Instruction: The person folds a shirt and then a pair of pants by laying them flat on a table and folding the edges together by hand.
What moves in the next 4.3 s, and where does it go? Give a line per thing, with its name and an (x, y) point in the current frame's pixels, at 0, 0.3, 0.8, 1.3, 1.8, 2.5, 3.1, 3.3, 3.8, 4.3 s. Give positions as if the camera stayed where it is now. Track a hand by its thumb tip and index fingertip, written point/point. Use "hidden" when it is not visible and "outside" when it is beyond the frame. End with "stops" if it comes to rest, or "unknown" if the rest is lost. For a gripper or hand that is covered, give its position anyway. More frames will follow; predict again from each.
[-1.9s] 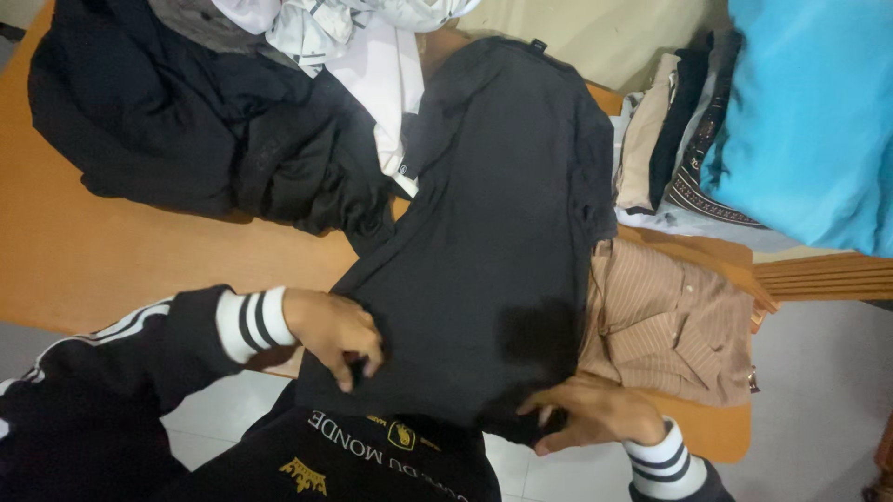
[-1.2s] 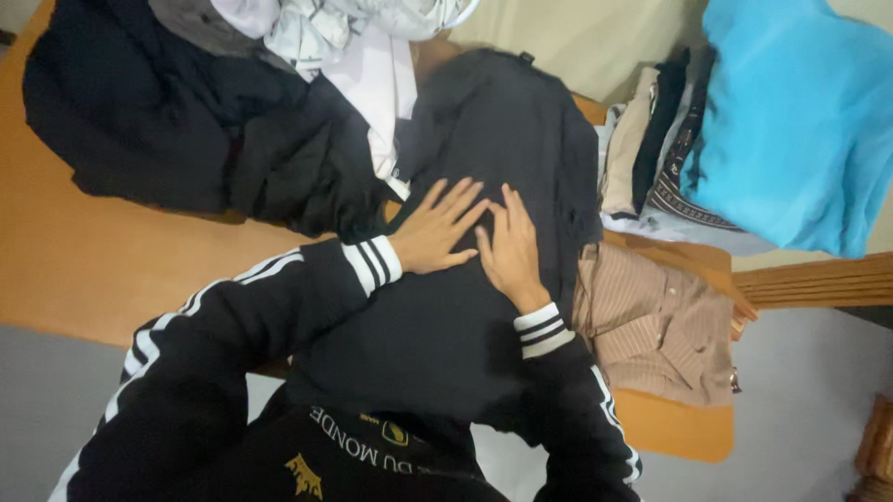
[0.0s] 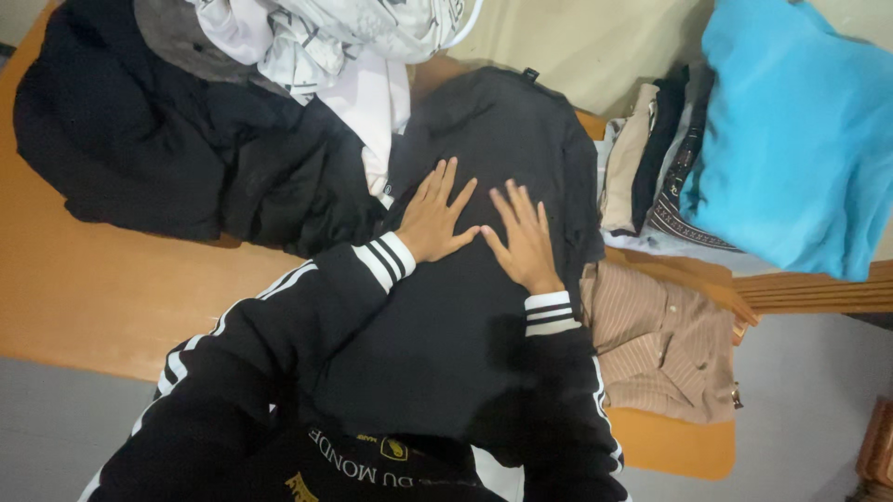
black t-shirt: (472, 268) (477, 262) (476, 267) (477, 265) (466, 258) (467, 269) (483, 268) (484, 261) (491, 261) (502, 260)
left hand: (477, 228)/(474, 178) (479, 228)/(482, 183) (478, 239)/(485, 191) (478, 242)/(483, 194) (434, 160)/(426, 127) (478, 170)/(493, 160) (438, 251)/(427, 230) (426, 290)/(415, 268) (391, 327)/(386, 304) (421, 451)/(446, 390)
right hand: (491, 222)/(507, 187) (519, 207)/(540, 181) (506, 216)/(524, 185) (502, 216)/(521, 184) (492, 219)/(520, 181) (447, 213)/(501, 142) (552, 144)/(554, 129) stops

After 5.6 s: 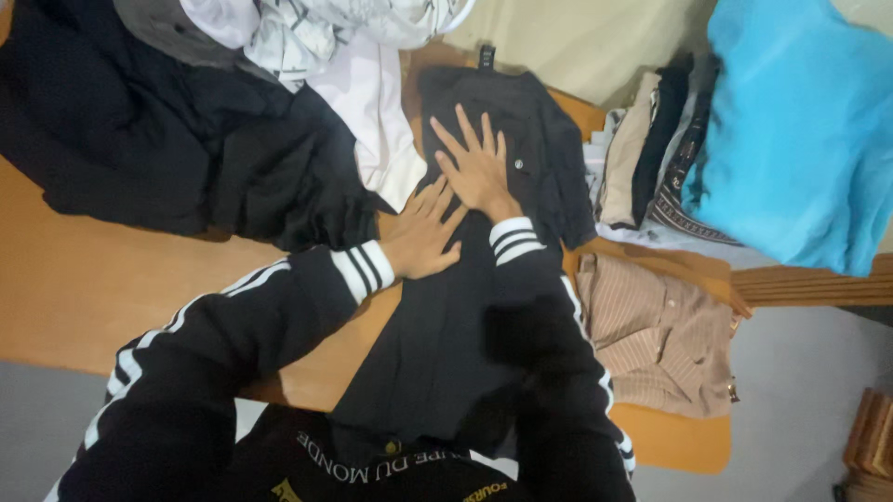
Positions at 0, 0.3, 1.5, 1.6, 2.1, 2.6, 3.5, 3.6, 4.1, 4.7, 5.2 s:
black t-shirt: (472, 262) (463, 261) (461, 247) (464, 248) (464, 253) (466, 249) (469, 249) (468, 249) (473, 253) (485, 264) (465, 259)
left hand: (459, 246)/(465, 198) (440, 257)/(452, 209) (399, 407)/(414, 388) (403, 400)/(416, 388) (438, 405)/(473, 362) (432, 446)/(481, 423) (436, 414)/(471, 353) (446, 400)/(478, 348) (486, 224)/(496, 194) (549, 167)/(558, 153) (458, 126)/(451, 111)
right hand: (441, 155)/(439, 114) (433, 149)/(443, 112) (443, 151)/(445, 131) (448, 160)/(451, 135) (441, 193)/(447, 156) (442, 192)/(446, 155) (463, 180)/(461, 154) (467, 181)/(469, 156) (530, 254)/(549, 239) (532, 254)/(551, 235) (526, 283)/(542, 256)

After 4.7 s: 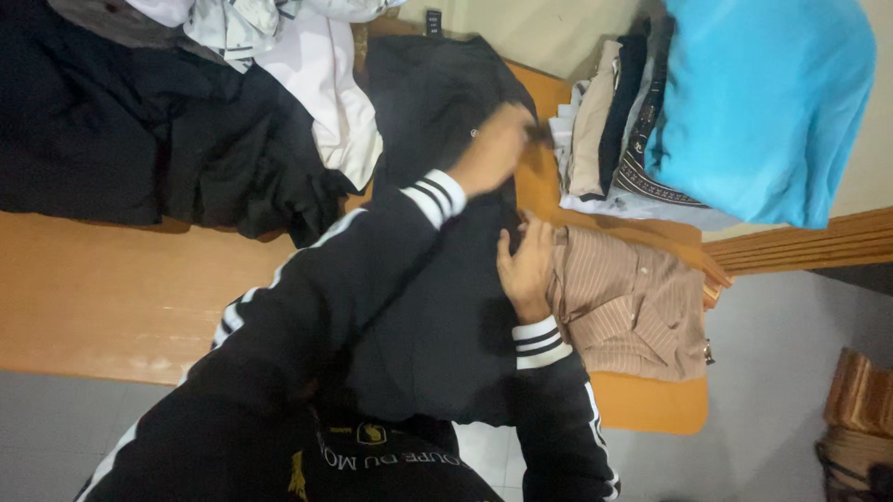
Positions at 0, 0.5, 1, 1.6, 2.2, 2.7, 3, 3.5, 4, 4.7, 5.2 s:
black t-shirt: (458, 244) (435, 241) (434, 241) (423, 242) (423, 252) (419, 229) (417, 242) (414, 244) (426, 229) (428, 223) (428, 221)
left hand: (516, 137)/(524, 122) (415, 102)/(407, 86) (437, 210)/(459, 170) (435, 181)/(453, 161) (424, 225)/(442, 216) (425, 277)/(440, 262) (422, 177)/(422, 141) (439, 152)/(426, 106) (476, 156)/(475, 114) (403, 83)/(391, 49) (405, 117)/(389, 61)
right hand: (504, 230)/(522, 208) (499, 260)/(513, 232) (505, 305)/(517, 277) (479, 386)/(463, 341) (415, 407)/(401, 353) (436, 225)/(431, 186) (427, 239)/(428, 190) (421, 249)/(427, 196) (408, 268)/(404, 218) (411, 273)/(401, 229) (412, 274)/(401, 230)

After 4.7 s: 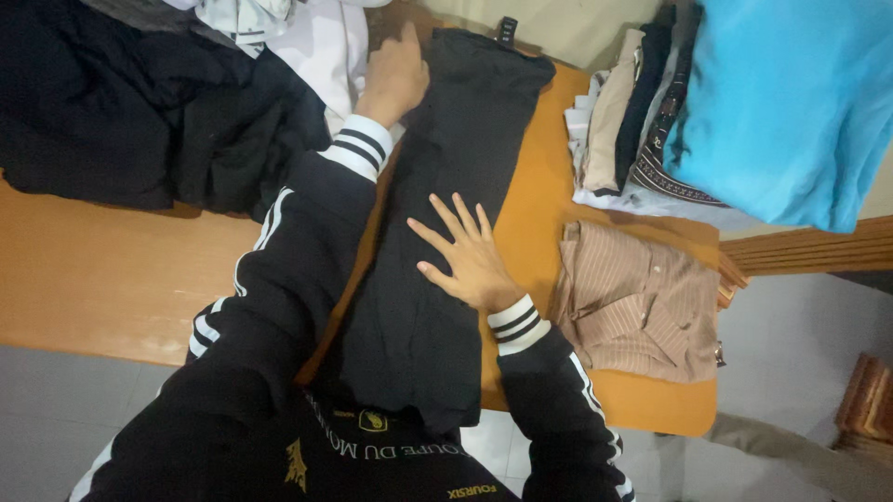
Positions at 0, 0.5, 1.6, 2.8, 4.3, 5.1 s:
black t-shirt: (440, 216) (440, 214) (435, 233) (439, 229) (448, 227) (437, 235)
left hand: (419, 69)/(409, 33) (420, 105)/(406, 46) (434, 190)/(449, 151) (425, 316)/(463, 288) (403, 389)/(452, 365) (410, 377)/(459, 340)
right hand: (421, 268)/(412, 222) (422, 269)/(412, 223) (426, 273)/(419, 230) (454, 247)/(448, 207) (466, 229)/(467, 195) (464, 233)/(465, 199)

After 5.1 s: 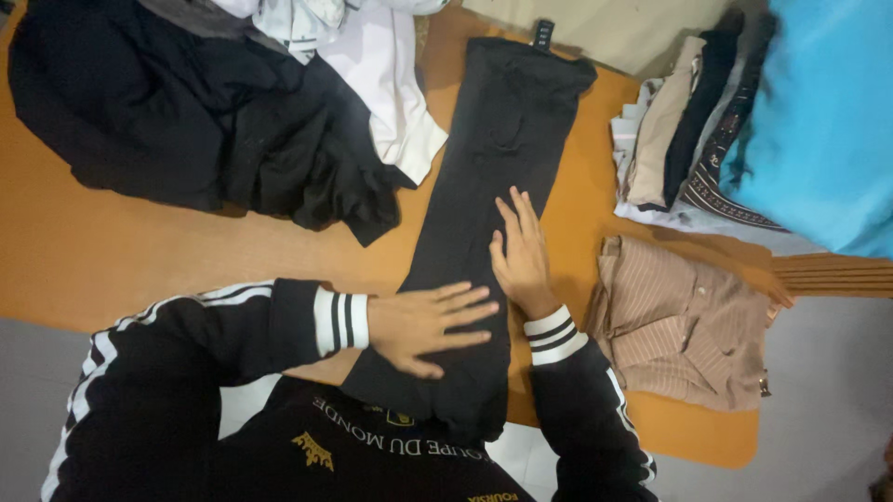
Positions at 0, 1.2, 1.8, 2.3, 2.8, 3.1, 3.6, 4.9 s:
black t-shirt: (472, 234) (472, 233) (479, 238) (477, 247) (491, 206) (486, 203) (484, 199) (491, 194)
left hand: (439, 374)/(489, 339) (384, 411)/(425, 428) (359, 411)/(410, 406) (384, 423)/(415, 415) (476, 195)/(478, 153) (461, 199)/(478, 168) (462, 192)/(459, 169) (460, 279)/(474, 193)
right hand: (498, 233)/(501, 199) (487, 278)/(469, 250) (481, 407)/(444, 389) (471, 432)/(442, 400) (536, 197)/(532, 187) (504, 221)/(527, 189) (527, 199)/(545, 178) (462, 262)/(466, 209)

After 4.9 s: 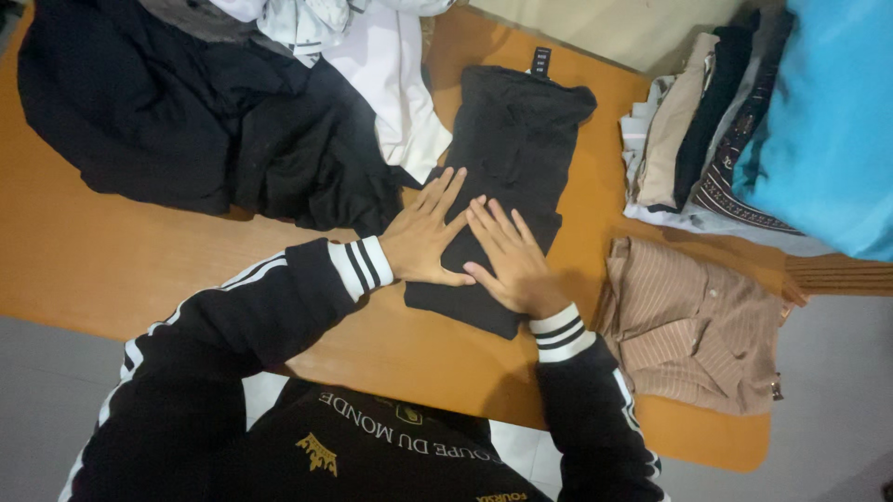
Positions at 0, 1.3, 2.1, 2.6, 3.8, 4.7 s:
left hand: (469, 282)/(483, 195) (469, 281)/(481, 197) (469, 282)/(480, 198) (468, 282)/(480, 198) (457, 317)/(504, 275) (477, 330)/(507, 309)
right hand: (472, 265)/(475, 211) (504, 232)/(511, 190) (501, 235)/(514, 187) (529, 222)/(542, 179) (508, 231)/(508, 189) (506, 232)/(507, 192)

